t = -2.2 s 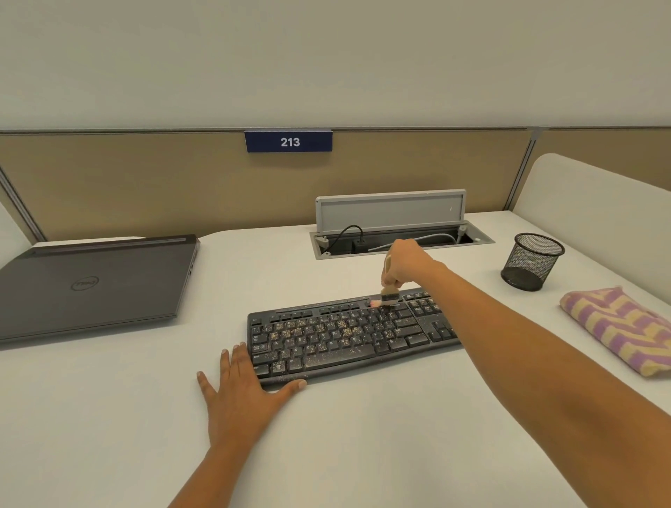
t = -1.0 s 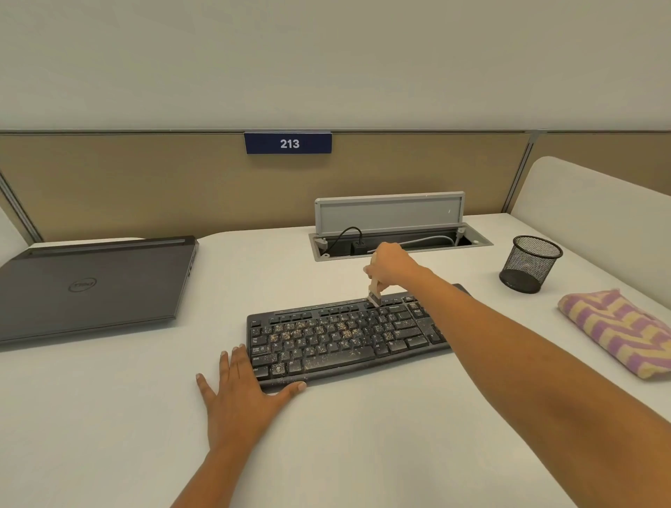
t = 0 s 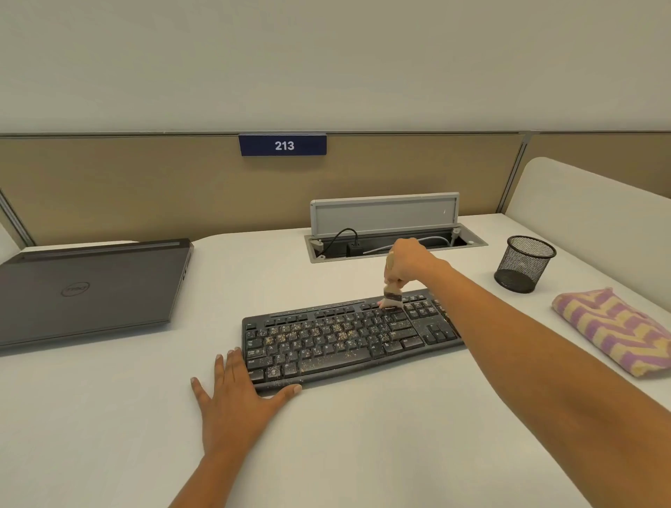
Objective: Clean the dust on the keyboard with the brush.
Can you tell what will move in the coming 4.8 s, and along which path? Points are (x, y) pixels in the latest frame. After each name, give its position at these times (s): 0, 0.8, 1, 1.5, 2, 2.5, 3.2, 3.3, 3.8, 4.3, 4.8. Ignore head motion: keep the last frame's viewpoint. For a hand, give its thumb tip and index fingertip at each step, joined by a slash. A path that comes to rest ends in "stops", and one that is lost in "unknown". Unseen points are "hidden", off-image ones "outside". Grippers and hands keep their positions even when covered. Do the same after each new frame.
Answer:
small wooden-handled paintbrush: (392, 288) (378, 280) (381, 281) (379, 279) (398, 284) (391, 281) (385, 279) (391, 281) (399, 278) (403, 283) (322, 276)
right hand: (384, 275)/(395, 277) (373, 251)/(377, 273) (377, 253)/(381, 272) (371, 252)/(376, 273) (387, 271)/(398, 274) (385, 261)/(390, 273) (380, 263)/(382, 279) (386, 264)/(389, 278) (394, 261)/(400, 273) (395, 261)/(402, 273) (321, 260)/(323, 269)

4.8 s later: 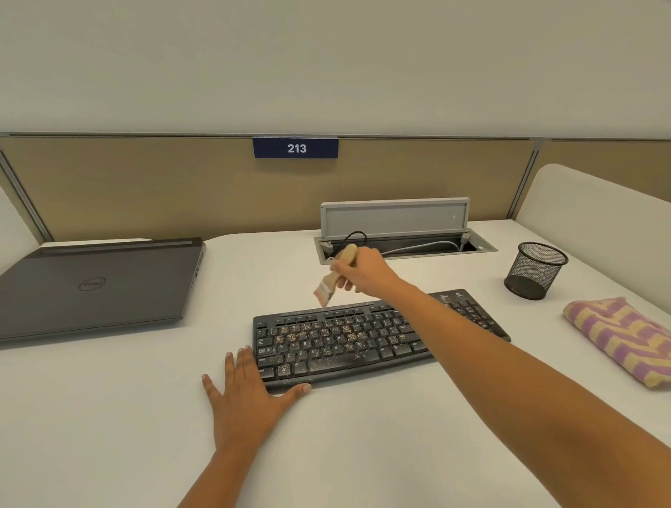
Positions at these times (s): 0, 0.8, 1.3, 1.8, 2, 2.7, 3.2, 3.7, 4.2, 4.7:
small wooden-handled paintbrush: (333, 278) (289, 312) (263, 303) (288, 298) (270, 298) (267, 307) (256, 310) (278, 307) (271, 303) (277, 299)
right hand: (333, 261)/(334, 270) (282, 304)/(285, 305) (259, 285)/(268, 299) (285, 278)/(291, 294) (268, 280)/(276, 298) (267, 288)/(272, 303) (257, 290)/(265, 308) (274, 285)/(284, 296) (265, 289)/(274, 298) (272, 280)/(282, 300)

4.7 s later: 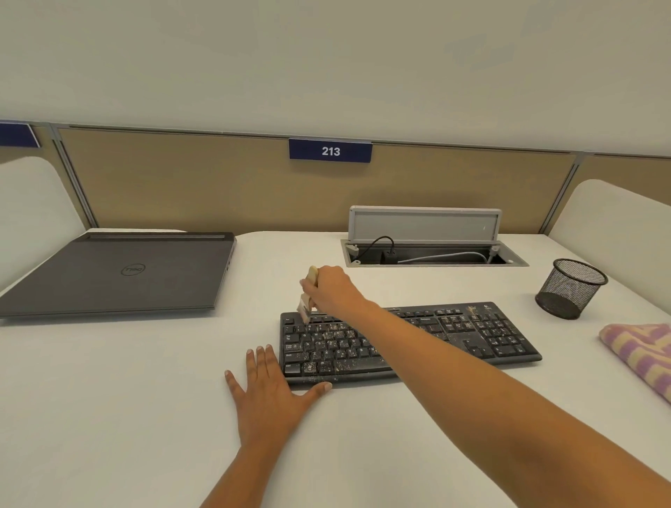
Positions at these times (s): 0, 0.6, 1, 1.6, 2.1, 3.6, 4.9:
small wooden-handled paintbrush: (307, 297) (306, 298) (299, 297) (298, 296) (288, 302) (317, 304) (308, 308)
right hand: (304, 278)/(312, 298) (307, 277)/(312, 299) (299, 272)/(304, 291) (297, 271)/(302, 292) (280, 290)/(290, 297) (315, 285)/(325, 300) (298, 303)/(311, 303)

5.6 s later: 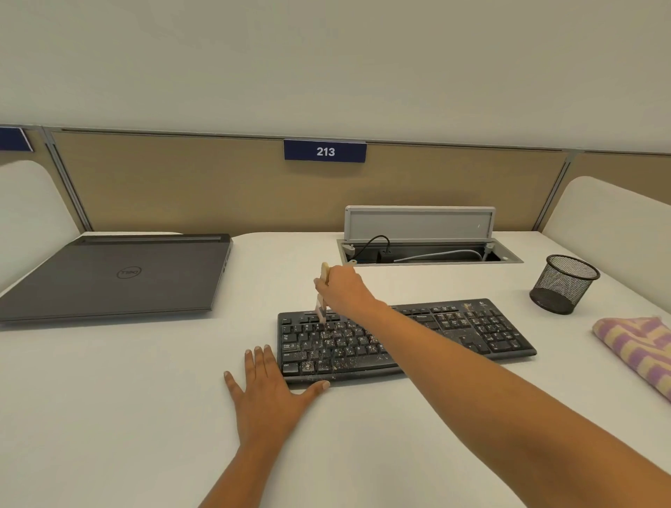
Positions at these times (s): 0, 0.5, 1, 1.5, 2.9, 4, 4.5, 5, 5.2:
small wooden-handled paintbrush: (321, 295) (322, 292) (325, 303) (320, 297) (344, 303) (336, 295) (294, 301) (329, 300) (342, 300)
right hand: (317, 276)/(326, 294) (318, 270)/(327, 287) (320, 279)/(325, 290) (317, 275)/(323, 290) (332, 292)/(345, 291) (333, 279)/(338, 294) (292, 294)/(295, 295) (321, 293)/(334, 296) (334, 291)/(346, 287)

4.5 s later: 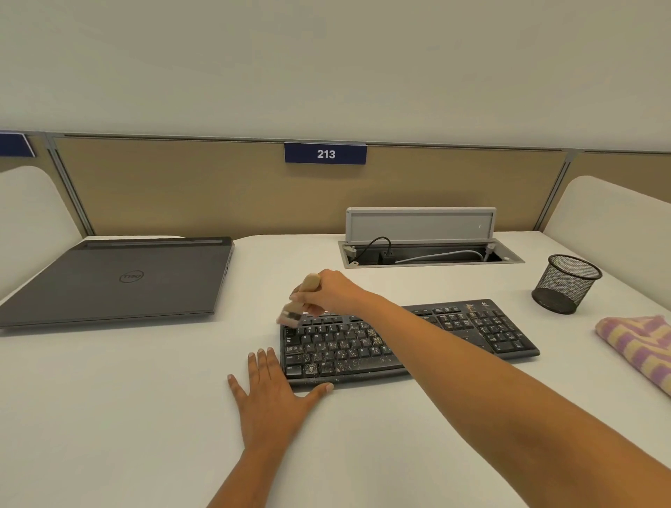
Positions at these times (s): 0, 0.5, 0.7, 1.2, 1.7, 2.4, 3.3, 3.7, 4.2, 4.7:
small wooden-handled paintbrush: (297, 304) (332, 302) (345, 302) (349, 294) (353, 294) (339, 304) (338, 309) (370, 302) (360, 301) (360, 298)
right hand: (295, 297)/(298, 297) (323, 296)/(337, 298) (336, 293)/(348, 289) (345, 279)/(351, 292) (352, 276)/(355, 294) (334, 286)/(344, 311) (330, 302)/(335, 308) (360, 288)/(371, 300) (355, 283)/(366, 303) (357, 280)/(366, 303)

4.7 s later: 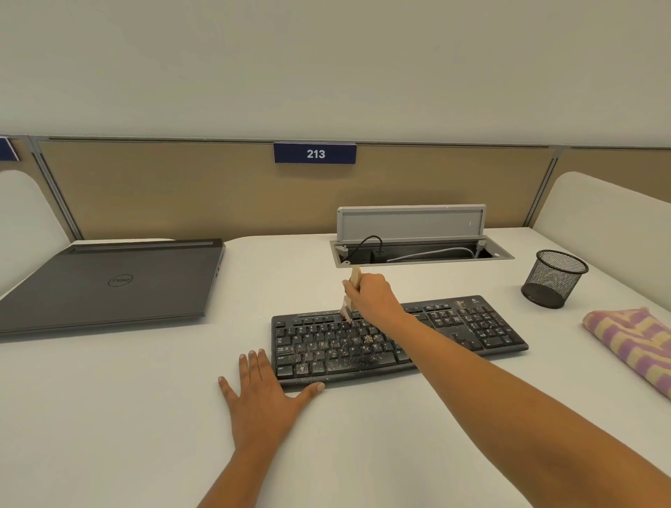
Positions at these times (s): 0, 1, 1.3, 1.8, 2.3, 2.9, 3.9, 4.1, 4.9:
small wooden-handled paintbrush: (350, 296) (346, 294) (340, 308) (377, 301) (366, 297) (364, 297) (357, 292) (363, 296) (374, 302)
right hand: (346, 279)/(356, 302) (342, 276)/(343, 291) (336, 304)/(337, 310) (368, 297)/(379, 304) (363, 281)/(366, 300) (360, 279)/(366, 298) (352, 272)/(362, 293) (359, 280)/(368, 302) (365, 299)/(373, 302)

